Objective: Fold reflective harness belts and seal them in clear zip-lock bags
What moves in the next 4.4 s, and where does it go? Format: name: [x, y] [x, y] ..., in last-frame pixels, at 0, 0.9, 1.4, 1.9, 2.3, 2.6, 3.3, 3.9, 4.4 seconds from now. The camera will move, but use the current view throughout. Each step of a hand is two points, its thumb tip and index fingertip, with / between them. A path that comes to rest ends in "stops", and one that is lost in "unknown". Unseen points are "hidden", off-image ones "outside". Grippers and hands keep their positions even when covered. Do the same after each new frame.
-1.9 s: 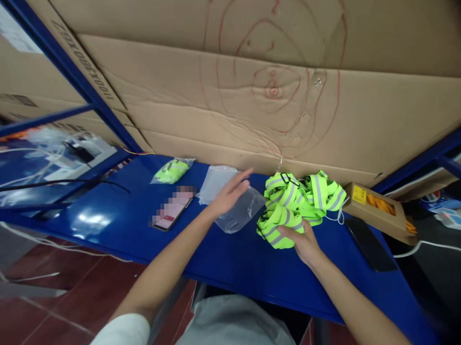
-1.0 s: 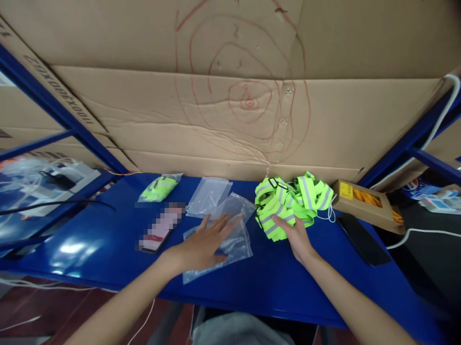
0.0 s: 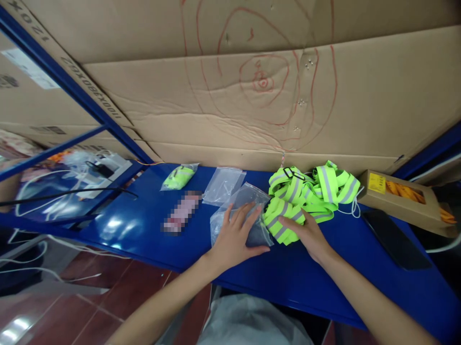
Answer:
folded neon reflective harness belt: [284, 221] [279, 238] [282, 247] [278, 233] [274, 237] [271, 237] [274, 234] [265, 245] [265, 241]
clear zip-lock bag: [240, 230] [233, 254] [239, 257] [238, 240] [240, 236] [240, 235] [248, 229] [243, 251] [255, 245]
left hand: [268, 250]/[261, 208] [269, 260]/[263, 210] [276, 277]/[276, 218] [269, 246]/[266, 229] [275, 252]/[270, 227] [272, 245]/[268, 224] [283, 242]/[277, 208] [274, 248]/[262, 243] unknown
right hand: [279, 218]/[279, 206] [274, 232]/[274, 227] [274, 246]/[272, 238] [275, 242]/[270, 225] [276, 243]/[273, 229] [274, 239]/[267, 232] [276, 230]/[273, 223] [270, 234]/[270, 227] [279, 227]/[270, 229]

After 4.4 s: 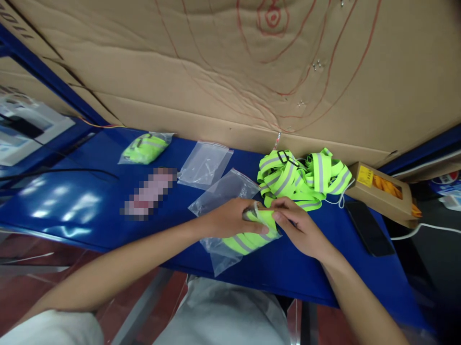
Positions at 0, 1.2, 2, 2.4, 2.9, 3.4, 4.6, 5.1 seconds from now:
folded neon reflective harness belt: [252, 233] [234, 228] [235, 223] [236, 227] [238, 236] [239, 244] [228, 256] [230, 257]
clear zip-lock bag: [241, 240] [236, 225] [236, 218] [238, 223] [238, 232] [240, 240] [236, 252] [238, 255]
right hand: [270, 219]/[259, 219] [266, 216]/[267, 222] [269, 205]/[274, 213] [267, 208]/[271, 216] [264, 214]/[268, 221] [259, 217]/[261, 219] [257, 218]/[262, 228] [258, 230]/[260, 227]

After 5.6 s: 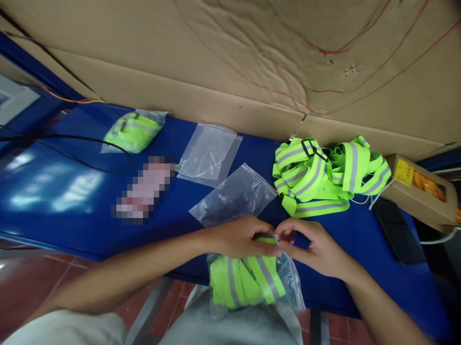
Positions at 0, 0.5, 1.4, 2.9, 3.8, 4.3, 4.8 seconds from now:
folded neon reflective harness belt: [246, 276] [247, 275] [249, 264] [246, 268] [236, 276] [241, 266] [243, 265]
clear zip-lock bag: [255, 274] [256, 273] [258, 260] [256, 264] [247, 275] [251, 262] [251, 261]
left hand: [285, 257]/[273, 253] [285, 255]/[268, 251] [282, 235]/[270, 238] [283, 239]/[276, 242] [285, 251]/[273, 249] [279, 226]/[271, 238] [276, 222]/[272, 229]
right hand: [279, 244]/[275, 238] [281, 238]/[277, 236] [280, 231]/[279, 224] [281, 225]/[287, 243] [292, 236]/[280, 232] [276, 238]/[282, 242] [273, 236]/[277, 240]

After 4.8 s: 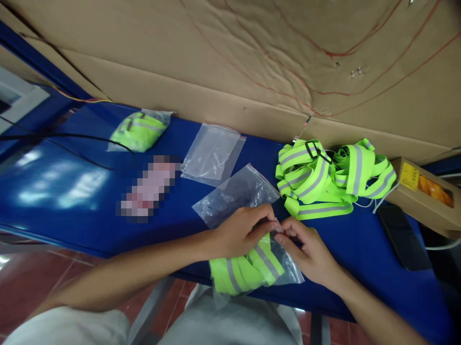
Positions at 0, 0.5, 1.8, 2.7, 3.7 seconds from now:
folded neon reflective harness belt: [245, 266] [268, 224] [184, 138] stops
clear zip-lock bag: [254, 263] [273, 219] [186, 137] stops
clear zip-lock bag: [236, 196] hidden [256, 203] [231, 171] [231, 171]
neon reflective harness belt with black buckle: [310, 179] [310, 179] [310, 179] [303, 186] [313, 212]
left hand: [279, 224]/[275, 231] [280, 227]/[281, 200] [270, 219]/[288, 204] [290, 215]/[300, 185] [294, 237]/[296, 203]
right hand: [276, 237]/[279, 241] [307, 217]/[301, 215] [300, 210]/[298, 199] [287, 216]/[286, 191] [320, 243]/[318, 243]

